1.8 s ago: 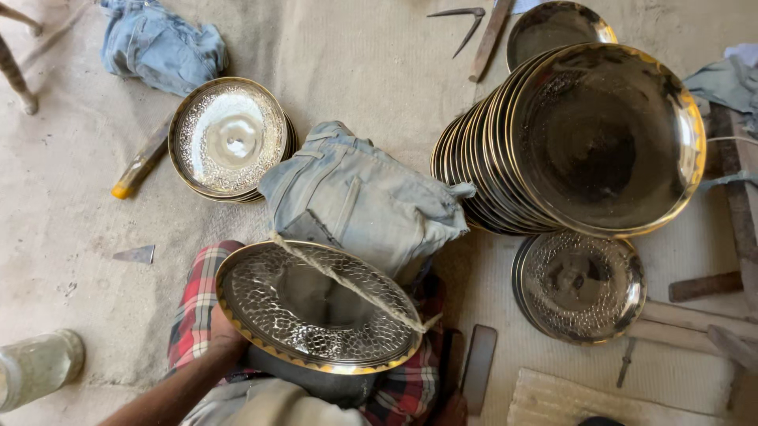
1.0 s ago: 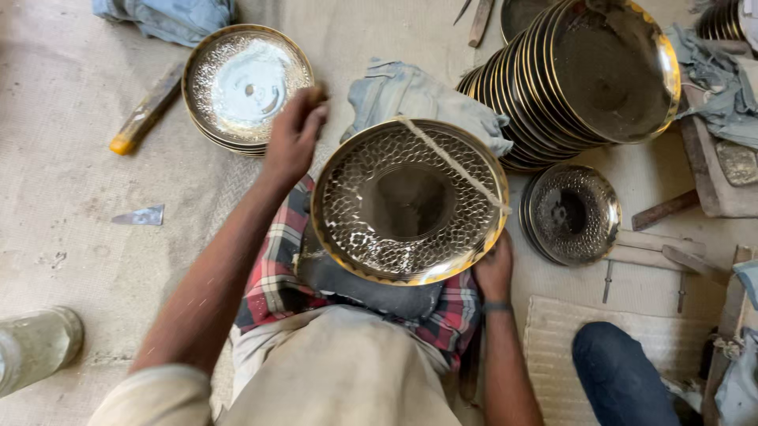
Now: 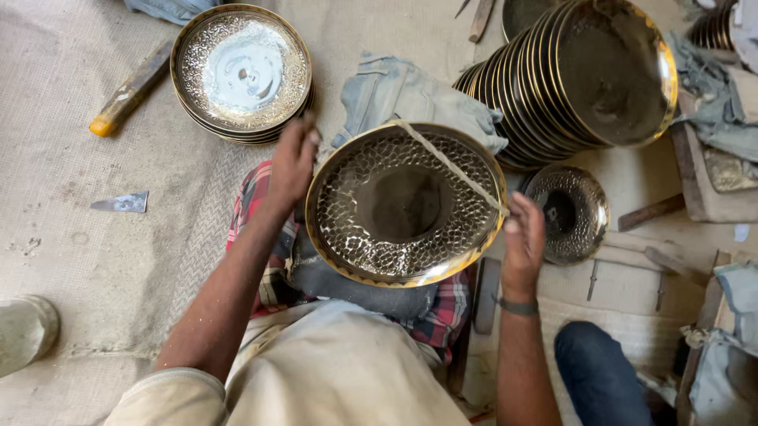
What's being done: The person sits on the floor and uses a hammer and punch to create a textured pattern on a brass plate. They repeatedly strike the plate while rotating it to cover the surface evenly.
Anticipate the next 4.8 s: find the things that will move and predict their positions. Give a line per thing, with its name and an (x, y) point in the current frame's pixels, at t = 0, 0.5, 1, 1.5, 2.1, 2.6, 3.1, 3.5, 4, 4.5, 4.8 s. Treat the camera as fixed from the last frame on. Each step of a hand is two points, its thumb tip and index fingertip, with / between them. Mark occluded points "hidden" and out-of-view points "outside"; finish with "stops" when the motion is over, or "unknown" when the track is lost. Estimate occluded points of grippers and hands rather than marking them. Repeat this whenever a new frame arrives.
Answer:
large patterned brass plate: (406, 205) (419, 172) (427, 175) stops
beige rope: (451, 166) (451, 121) (431, 152) stops
small punch with red band: (308, 120) (358, 95) (313, 145) (390, 201) (363, 230) (371, 235) (372, 228) (369, 228) stops
wooden bar mallet: (461, 349) (461, 349) (461, 349) (512, 297) (470, 232) (470, 223) (458, 159) (427, 180) (437, 198) (453, 205) (443, 201)
left hand: (312, 134)/(311, 116) (375, 116)/(349, 110) (325, 167)/(326, 152) (397, 210)/(399, 177) (381, 238)/(359, 219) (387, 237)/(368, 218) (387, 237)/(370, 218) (384, 235)/(368, 217) stops
right hand: (505, 218)/(516, 194) (492, 149)/(517, 120) (506, 296)/(528, 284) (498, 327)/(522, 319) (491, 289)/(507, 240) (494, 238)/(453, 198) (477, 222)/(467, 153) (501, 226)/(455, 177) (491, 220)/(448, 177) (492, 222)/(442, 182) (497, 223)/(443, 183)

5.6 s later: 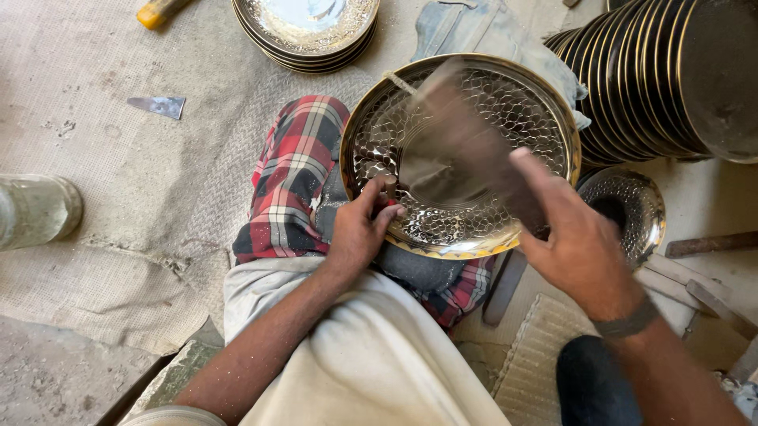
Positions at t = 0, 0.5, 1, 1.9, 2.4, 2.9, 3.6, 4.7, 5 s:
small punch with red band: (390, 195) (391, 196) (392, 201) (434, 191) (464, 236) (465, 233) (466, 233) (452, 181) (267, 173)
wooden bar mallet: (503, 172) (495, 195) (507, 220) (567, 274) (529, 324) (520, 301) (557, 310) (551, 309) (549, 298)
left hand: (399, 210)/(388, 182) (403, 210)/(390, 182) (402, 209)/(393, 181) (435, 207)/(451, 177) (448, 241)/(487, 234) (451, 241)/(488, 229) (452, 243)/(488, 229) (450, 201)/(468, 172) (282, 167)/(261, 141)
right hand: (524, 223)/(497, 163) (520, 235)/(500, 170) (523, 246)/(500, 180) (519, 295)/(547, 277) (496, 320)/(530, 313) (497, 319)/(531, 299) (510, 318)/(546, 301) (499, 317)/(535, 308) (506, 310)/(541, 298)

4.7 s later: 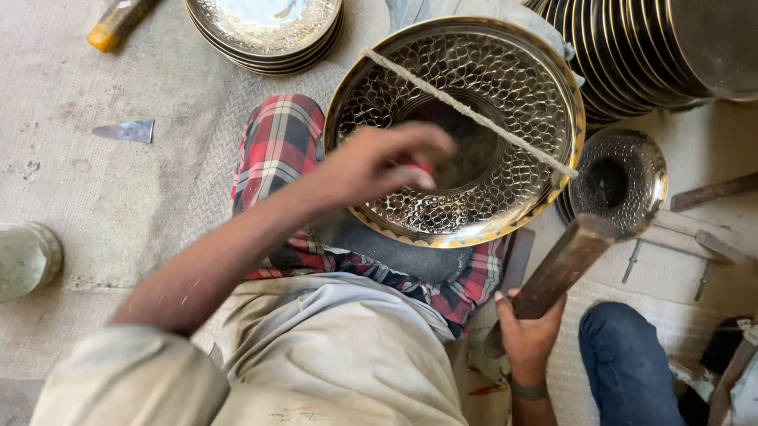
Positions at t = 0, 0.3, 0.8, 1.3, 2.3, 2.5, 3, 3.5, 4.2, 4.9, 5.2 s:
small punch with red band: (424, 163) (233, 185) (403, 174) (408, 173) (405, 174) (405, 174) (429, 187) (433, 191) (432, 193) (428, 187) (435, 194)
wooden bar mallet: (552, 280) (548, 270) (530, 223) (513, 175) (512, 189) (601, 154) (518, 225) (517, 227) (511, 230) (552, 246) (517, 248)
left hand: (425, 186)/(440, 151) (248, 177)/(221, 153) (415, 187)/(410, 154) (413, 188)/(411, 153) (411, 191)/(416, 156) (413, 190)/(414, 159) (427, 206)/(445, 172) (429, 210)/(448, 175) (426, 207)/(450, 176) (428, 205)/(450, 174) (428, 213)/(452, 182)
right hand: (500, 296)/(536, 281) (506, 288)/(540, 271) (513, 260)/(552, 213) (527, 218)/(543, 161) (530, 229)/(545, 166) (523, 226)/(543, 168) (515, 265)/(540, 221) (526, 264)/(553, 219) (524, 264)/(554, 221) (519, 278)/(544, 239) (501, 280)/(530, 248)

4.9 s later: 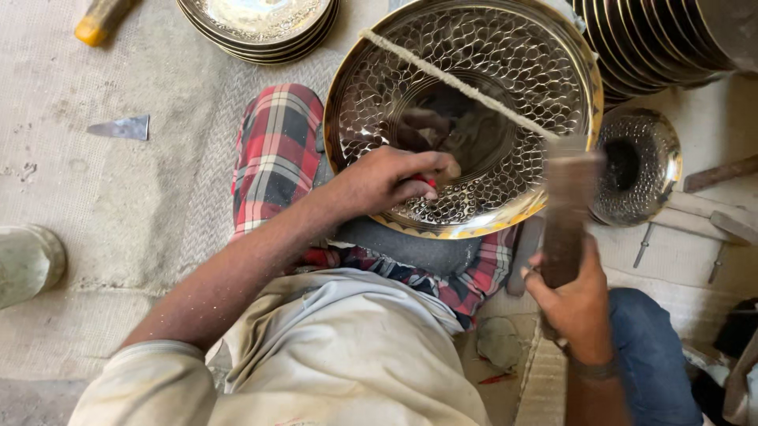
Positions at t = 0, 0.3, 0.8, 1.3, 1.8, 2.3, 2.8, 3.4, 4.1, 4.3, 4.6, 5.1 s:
small punch with red band: (435, 179) (442, 186) (441, 191) (443, 192) (440, 192) (440, 206) (438, 209) (438, 209) (435, 210) (433, 211) (394, 135) (416, 166)
wooden bar mallet: (564, 237) (526, 238) (562, 236) (524, 240) (511, 240) (534, 260) (549, 280) (541, 270) (527, 275) (544, 276) (537, 259) (498, 230)
left hand: (436, 198)/(459, 165) (435, 205)/(460, 173) (431, 207)/(458, 176) (427, 206)/(461, 176) (429, 209)/(457, 176) (425, 216)/(460, 195) (423, 218)/(459, 201) (423, 217)/(458, 199) (421, 216)/(458, 201) (419, 215)/(455, 200) (405, 163)/(412, 120) (403, 182)/(430, 146)
right hand: (529, 269)/(556, 230) (510, 271)/(541, 238) (524, 269)/(551, 229) (515, 276)/(544, 237) (518, 281)/(548, 243) (496, 289)/(526, 264) (491, 294)/(518, 273) (493, 296)/(524, 269) (489, 293)/(521, 263) (488, 291)/(520, 266) (492, 286)/(527, 264) (484, 264)/(521, 226)

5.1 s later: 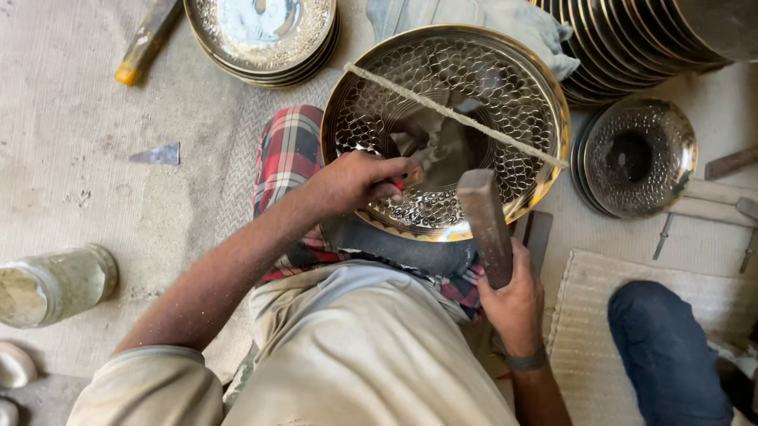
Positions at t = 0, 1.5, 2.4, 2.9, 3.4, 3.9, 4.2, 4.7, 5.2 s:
wooden bar mallet: (490, 237) (471, 220) (494, 214) (489, 214) (473, 221) (465, 223) (499, 218) (491, 218) (518, 235)
right hand: (479, 269)/(512, 233) (484, 264)/(505, 220) (487, 260)/(513, 219) (482, 263)/(506, 214) (477, 269)/(499, 225) (476, 266)/(500, 224) (477, 266)/(502, 219) (483, 258)/(512, 222) (471, 269)/(499, 236)

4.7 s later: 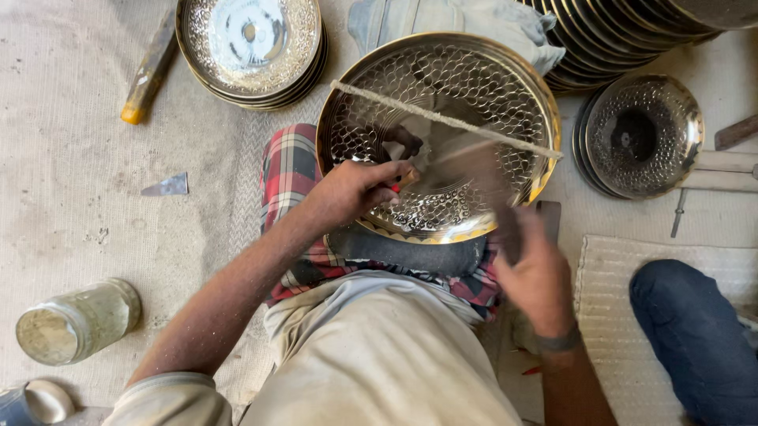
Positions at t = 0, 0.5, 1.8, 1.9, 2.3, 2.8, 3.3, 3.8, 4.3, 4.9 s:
wooden bar mallet: (497, 207) (528, 220) (532, 222) (512, 210) (473, 210) (476, 208) (473, 213) (487, 203) (499, 202) (485, 207)
right hand: (494, 249)/(520, 208) (483, 262)/(509, 224) (495, 257)/(513, 225) (490, 252)/(512, 223) (493, 256)/(507, 204) (493, 260)/(507, 206) (494, 257)/(511, 200) (502, 256)/(516, 204) stops

